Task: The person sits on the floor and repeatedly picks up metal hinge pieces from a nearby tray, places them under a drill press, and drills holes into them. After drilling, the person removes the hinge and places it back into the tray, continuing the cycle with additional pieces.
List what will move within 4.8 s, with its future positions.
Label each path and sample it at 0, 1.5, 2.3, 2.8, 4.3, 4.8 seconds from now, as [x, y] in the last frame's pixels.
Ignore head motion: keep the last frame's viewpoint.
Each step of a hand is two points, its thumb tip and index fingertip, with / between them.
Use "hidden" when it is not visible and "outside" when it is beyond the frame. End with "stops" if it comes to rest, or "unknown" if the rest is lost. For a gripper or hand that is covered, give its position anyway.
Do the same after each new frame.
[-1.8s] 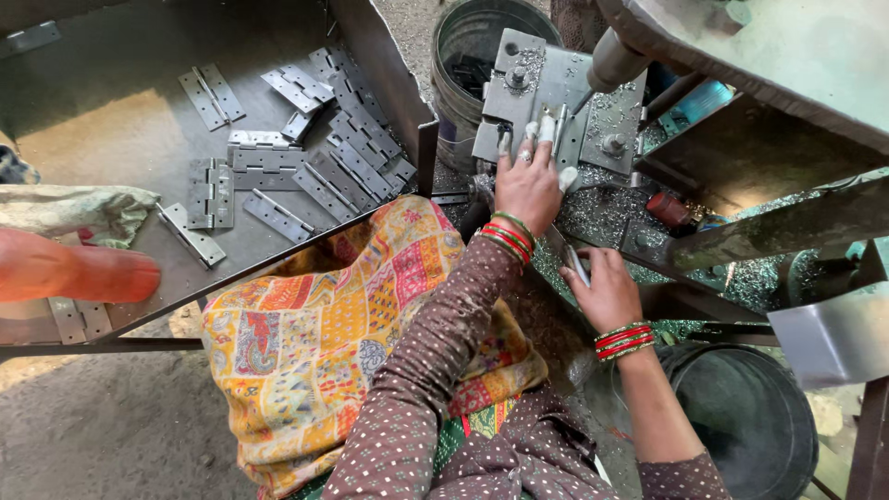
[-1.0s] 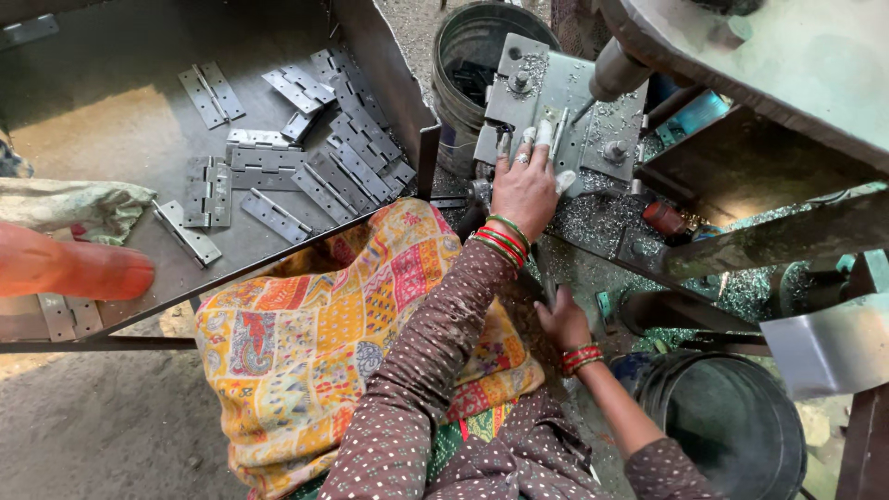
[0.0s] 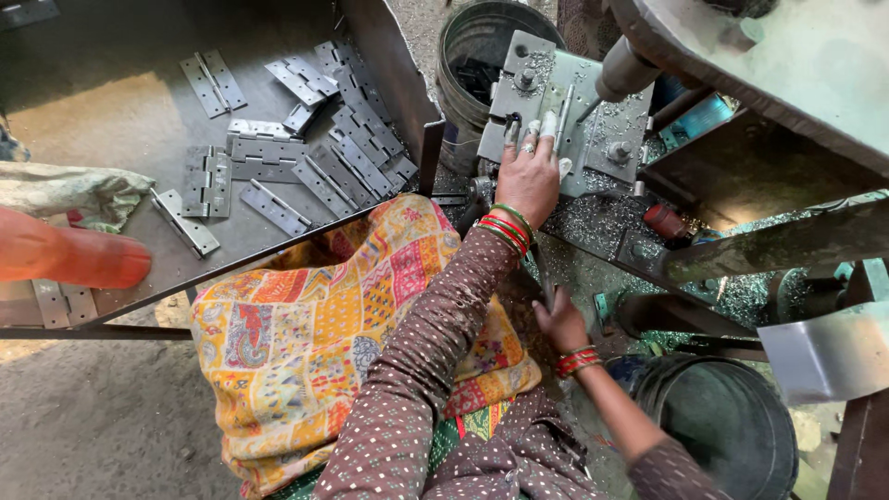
steel butt hinge: [564, 115] [580, 83] stops
steel butt hinge: [185, 222] [185, 222] [132, 235] [171, 224] [559, 151] [552, 151]
drill press lever with steel handle: [546, 285] [550, 285] [567, 281] [559, 272] [546, 291] [543, 292]
left hand: [557, 167]/[548, 151] [557, 140]/[554, 128] [195, 238]/[159, 240] [189, 245]/[182, 248] [547, 194]/[539, 174] [550, 198]/[537, 180]

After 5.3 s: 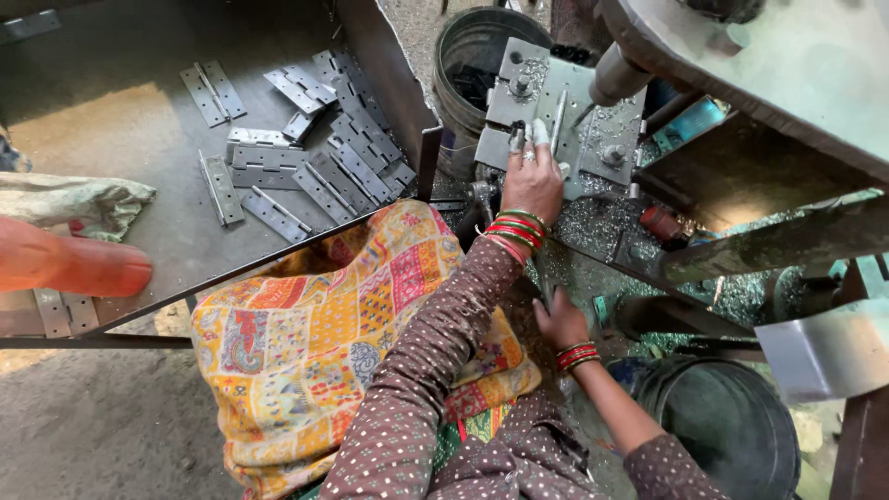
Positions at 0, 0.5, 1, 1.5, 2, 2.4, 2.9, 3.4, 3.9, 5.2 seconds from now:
steel butt hinge: [557, 121] [561, 108] [568, 90] [554, 139] [578, 143] [544, 145] [563, 143] [559, 144] [560, 122] [581, 85]
drill press lever with steel handle: [546, 286] [546, 288] [545, 289] [570, 274] [577, 270] [575, 272] [566, 275] [563, 278] [571, 270] [556, 281]
left hand: [548, 163]/[538, 143] [551, 155]/[548, 138] [547, 137]/[548, 130] [552, 198]/[545, 185] [600, 180]/[599, 166] [555, 180]/[531, 152] [563, 184]/[550, 159] [551, 181]/[546, 157] [552, 159]/[545, 142] [564, 148]/[559, 138]
right hand: [533, 303]/[557, 297] [533, 302]/[556, 300] [532, 300]/[556, 299] [556, 285]/[580, 285] [558, 284]/[581, 288] [557, 286]/[582, 285] [549, 293]/[575, 288] [554, 299]/[580, 294] [558, 291]/[580, 285] [542, 302]/[563, 296]

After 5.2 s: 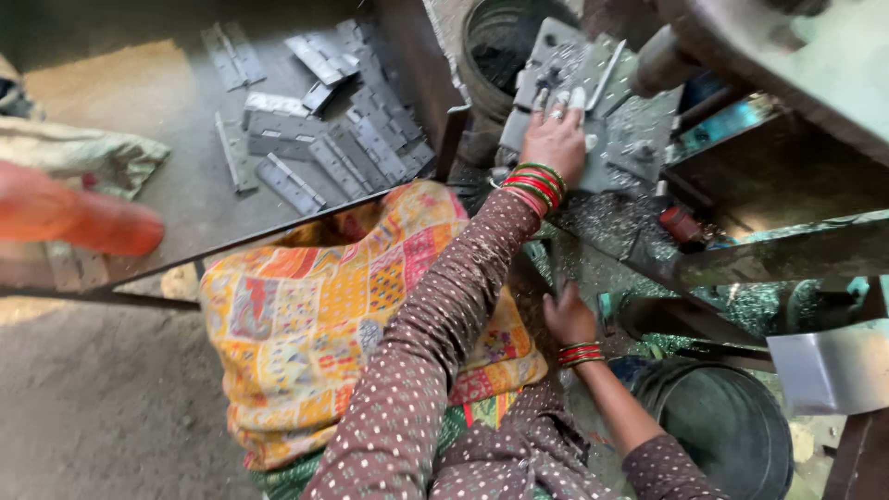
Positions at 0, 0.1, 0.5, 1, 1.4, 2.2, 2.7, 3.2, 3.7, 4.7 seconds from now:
steel butt hinge: [236, 153] [236, 153] [236, 153] [230, 143] [503, 124] [580, 131] [581, 115] [585, 97] [593, 83] [575, 186]
drill press lever with steel handle: [558, 275] [560, 281] [568, 277] [575, 275] [572, 267] [571, 272] [578, 263] [574, 260] [575, 262] [573, 273]
left hand: [582, 140]/[577, 129] [561, 157]/[565, 139] [269, 163]/[239, 147] [208, 157]/[202, 148] [504, 171]/[502, 147] [575, 176]/[564, 154] [572, 159]/[564, 148] [568, 152]/[563, 141] [565, 142]/[564, 137] [587, 198]/[588, 183]
right hand: [543, 295]/[564, 291] [544, 299]/[567, 292] [548, 293]/[573, 294] [556, 288]/[582, 285] [556, 287]/[583, 287] [558, 290]/[583, 289] [561, 286]/[587, 280] stops

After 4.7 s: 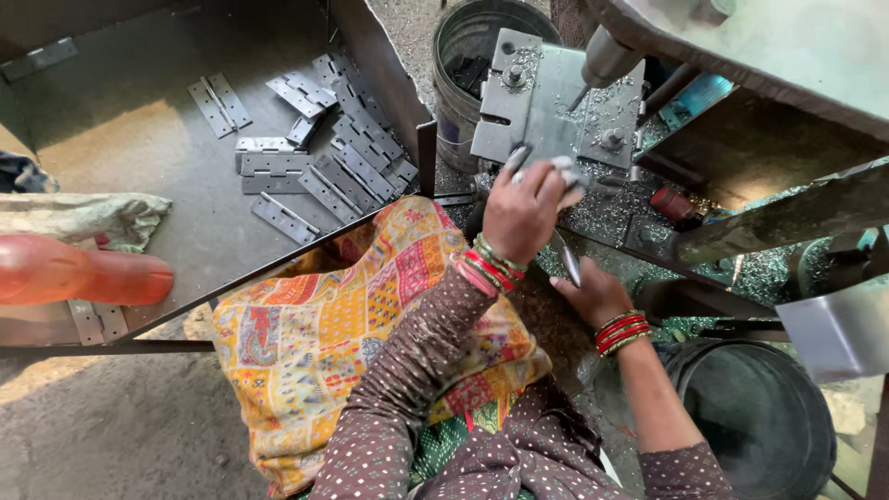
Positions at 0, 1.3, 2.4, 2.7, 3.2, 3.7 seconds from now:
steel butt hinge: [556, 178] [558, 118] [562, 82] [563, 87] [577, 65] [577, 65]
left hand: [561, 188]/[560, 174] [554, 157]/[545, 140] [546, 133]/[546, 124] [543, 148]/[544, 139] [543, 163]/[537, 150] [319, 173]/[329, 147]
right hand: [554, 276]/[584, 271] [552, 287]/[574, 282] [548, 280]/[573, 281] [555, 276]/[584, 269] [546, 287]/[571, 272] [545, 286]/[573, 285]

